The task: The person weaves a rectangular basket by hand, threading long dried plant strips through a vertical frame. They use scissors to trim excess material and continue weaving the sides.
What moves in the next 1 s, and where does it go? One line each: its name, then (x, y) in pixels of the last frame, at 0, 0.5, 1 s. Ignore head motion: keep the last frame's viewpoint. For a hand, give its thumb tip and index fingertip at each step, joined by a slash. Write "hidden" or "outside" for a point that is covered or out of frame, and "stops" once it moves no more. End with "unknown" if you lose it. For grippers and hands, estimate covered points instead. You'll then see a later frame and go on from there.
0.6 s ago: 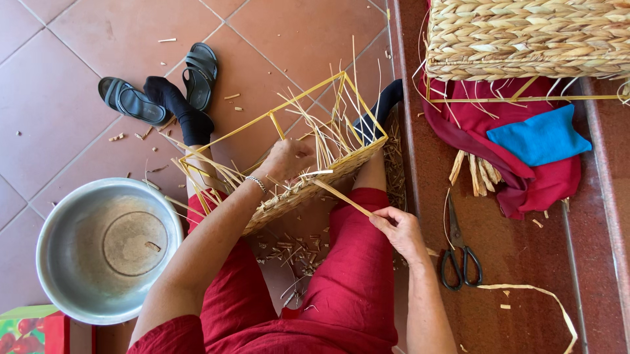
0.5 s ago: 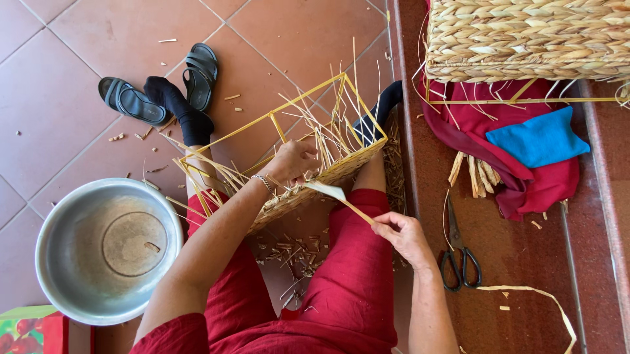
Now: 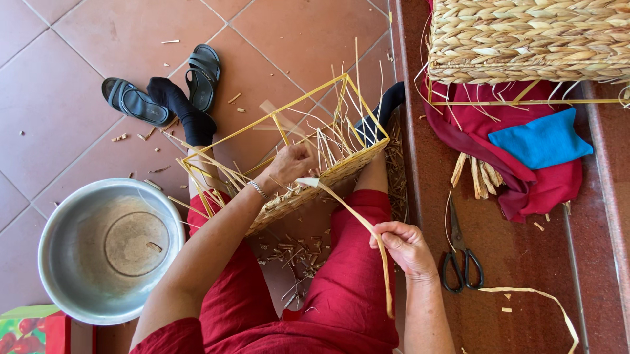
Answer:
long dried plant strip: (370, 227) (378, 216) (338, 210)
left hand: (316, 163)/(314, 168) (308, 171)/(309, 170) (314, 170)/(308, 148)
right hand: (383, 237)/(377, 230) (387, 209)/(378, 210) (343, 176)/(342, 186)

